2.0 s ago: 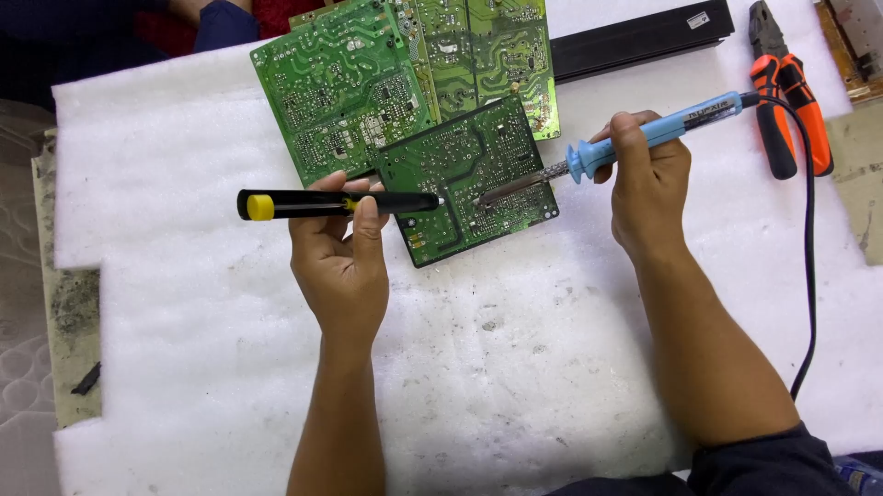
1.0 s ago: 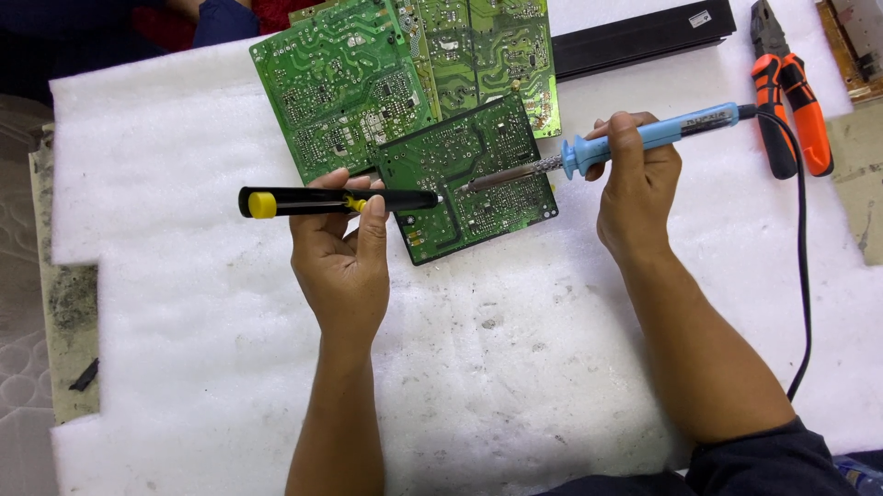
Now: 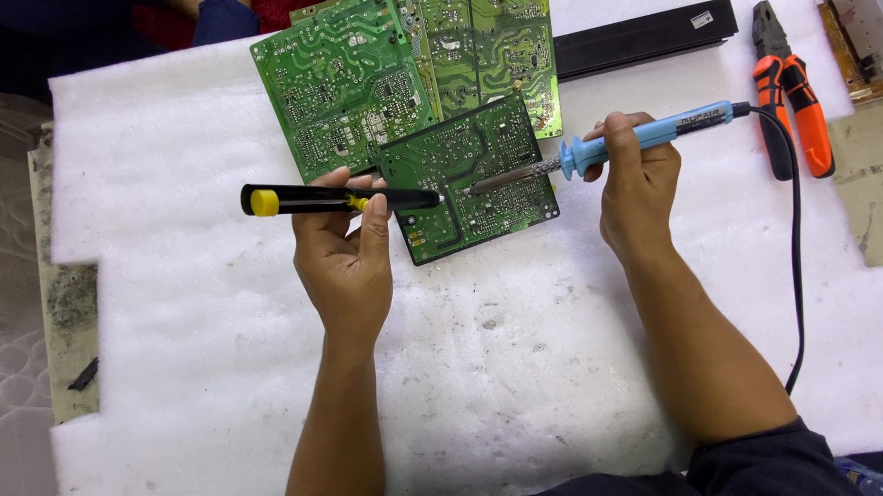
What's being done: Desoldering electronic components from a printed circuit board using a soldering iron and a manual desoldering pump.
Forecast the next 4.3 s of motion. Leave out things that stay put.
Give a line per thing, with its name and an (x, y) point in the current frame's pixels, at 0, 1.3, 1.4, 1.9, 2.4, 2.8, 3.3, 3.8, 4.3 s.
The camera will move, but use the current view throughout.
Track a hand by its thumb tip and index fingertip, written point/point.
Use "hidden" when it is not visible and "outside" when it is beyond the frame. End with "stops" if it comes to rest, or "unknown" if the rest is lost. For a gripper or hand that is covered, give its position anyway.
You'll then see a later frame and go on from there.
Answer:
blue soldering iron: (608, 146) (626, 137) (640, 131) (632, 134) (602, 154) (608, 141) (633, 140) (612, 139) (607, 136)
right hand: (619, 114)/(595, 138) (638, 105)/(610, 129) (657, 98)/(627, 124) (649, 100)/(620, 125) (602, 124)/(582, 152) (624, 107)/(596, 133) (645, 101)/(620, 131) (626, 104)/(599, 131) (624, 105)/(595, 131)

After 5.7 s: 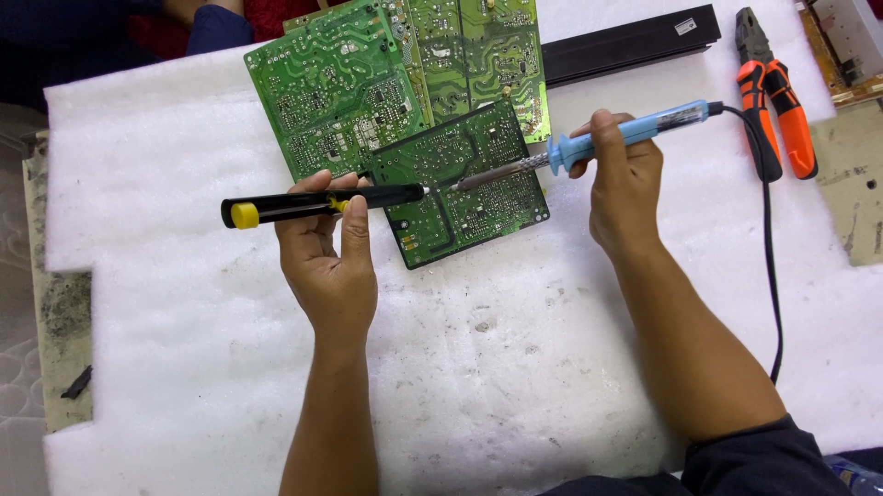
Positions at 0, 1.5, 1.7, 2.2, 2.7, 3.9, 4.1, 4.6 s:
blue soldering iron: (590, 143) (589, 148) (586, 146) (603, 149) (583, 158) (591, 145) (596, 142) (647, 129)
right hand: (604, 112)/(577, 139) (600, 114)/(574, 142) (597, 113)/(571, 139) (615, 111)/(587, 140) (586, 123)/(568, 153) (599, 112)/(577, 138) (607, 108)/(586, 135) (663, 94)/(635, 124)

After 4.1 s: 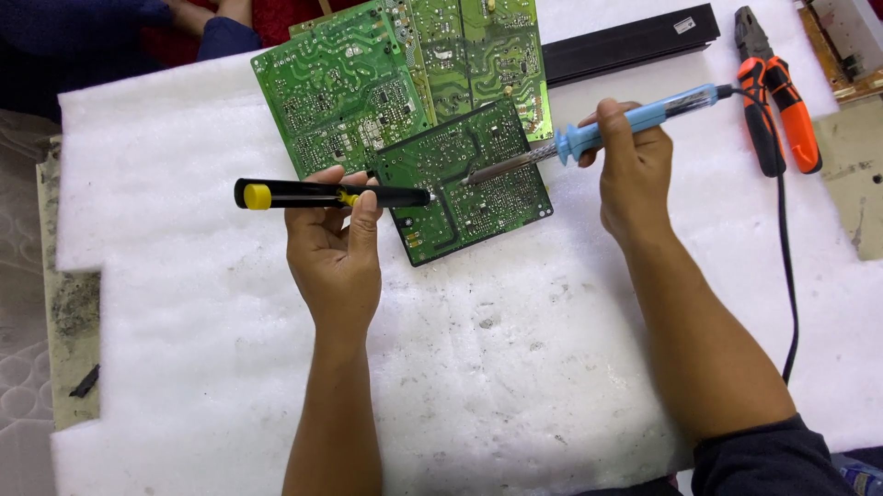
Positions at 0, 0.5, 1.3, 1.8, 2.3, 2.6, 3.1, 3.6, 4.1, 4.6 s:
blue soldering iron: (599, 134) (649, 120) (633, 127) (586, 144) (623, 132) (580, 144) (614, 139) (591, 151) (596, 136) (622, 135)
right hand: (609, 100)/(588, 127) (664, 84)/(637, 115) (642, 92)/(617, 123) (597, 110)/(573, 139) (636, 97)/(609, 126) (592, 110)/(567, 138) (626, 102)/(601, 131) (598, 113)/(581, 143) (611, 104)/(586, 129) (630, 100)/(607, 130)

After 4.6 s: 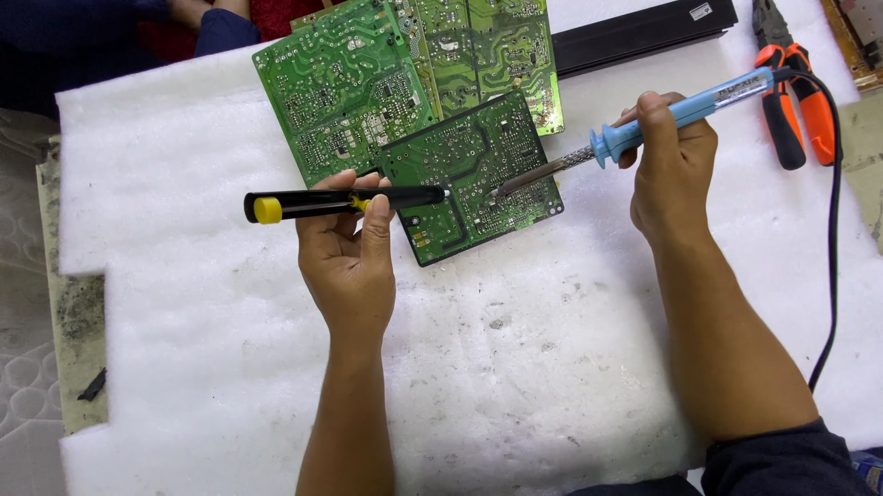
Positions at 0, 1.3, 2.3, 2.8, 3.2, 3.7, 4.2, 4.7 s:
blue soldering iron: (637, 132) (619, 129) (633, 125) (636, 127) (619, 137) (625, 136) (616, 130) (595, 151)
right hand: (647, 96)/(622, 127) (630, 94)/(605, 125) (643, 91)/(616, 123) (651, 92)/(622, 122) (631, 99)/(604, 131) (633, 97)/(612, 130) (631, 95)/(605, 125) (603, 113)/(584, 145)

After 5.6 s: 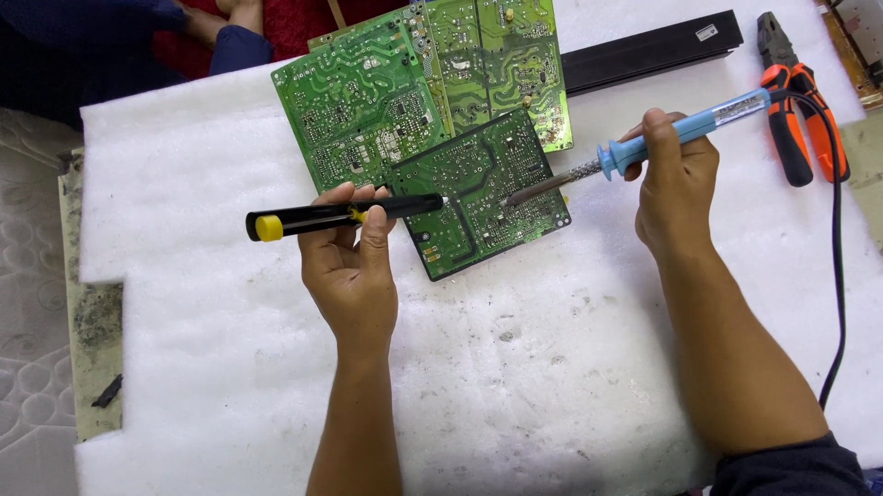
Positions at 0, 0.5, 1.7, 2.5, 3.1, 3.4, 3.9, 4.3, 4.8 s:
blue soldering iron: (642, 147) (633, 152) (622, 146) (629, 150) (608, 149) (633, 146) (627, 145) (623, 144) (631, 141)
black and yellow desoldering pump: (346, 215) (353, 214) (349, 213) (342, 213) (354, 208) (343, 207) (345, 208) (330, 208) (316, 210)
left hand: (377, 211)/(352, 191) (383, 211)/(358, 192) (375, 208)/(351, 189) (360, 206)/(338, 189) (329, 201)/(335, 192) (336, 203)/(332, 189) (364, 205)/(345, 188) (350, 204)/(328, 187) (339, 207)/(314, 189)
right hand: (652, 112)/(626, 142) (640, 118)/(615, 148) (633, 113)/(607, 145) (636, 115)/(613, 145) (619, 117)/(596, 147) (642, 111)/(618, 145) (637, 111)/(615, 144) (640, 113)/(612, 140) (652, 113)/(622, 136)

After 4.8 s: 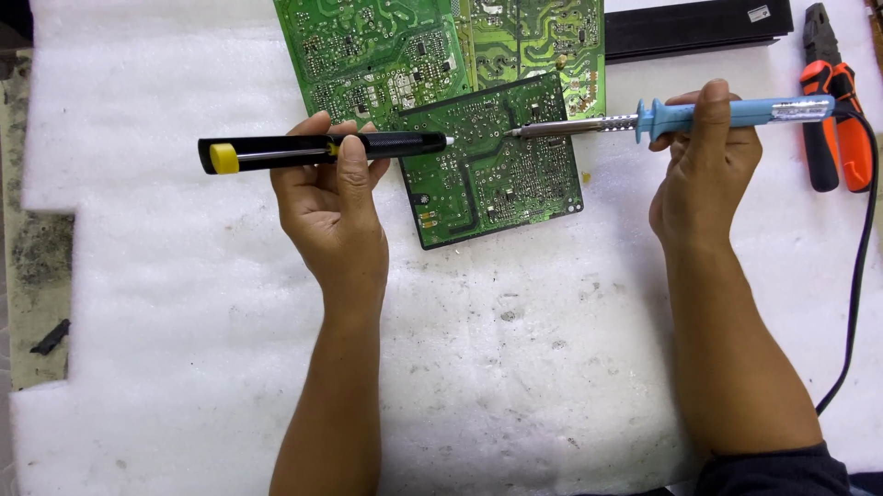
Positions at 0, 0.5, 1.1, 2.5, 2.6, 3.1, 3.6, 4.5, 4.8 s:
blue soldering iron: (682, 118) (659, 131) (664, 123) (628, 144) (622, 131) (608, 138) (591, 147) (608, 155) (584, 153)
black and yellow desoldering pump: (324, 149) (338, 149) (340, 150) (279, 151) (275, 154) (299, 155) (308, 151) (295, 160) (298, 161)
left hand: (353, 149)/(323, 123) (365, 145)/(340, 123) (370, 146)/(347, 127) (310, 141)/(282, 131) (312, 141)/(281, 129) (338, 146)/(303, 130) (344, 146)/(307, 128) (342, 153)/(302, 134) (336, 153)/(296, 135)
right hand: (716, 88)/(670, 112) (691, 96)/(646, 120) (700, 94)/(652, 114) (643, 113)/(608, 131) (641, 107)/(605, 121) (630, 110)/(595, 129) (605, 120)/(575, 140) (619, 131)/(593, 146) (597, 128)/(572, 141)

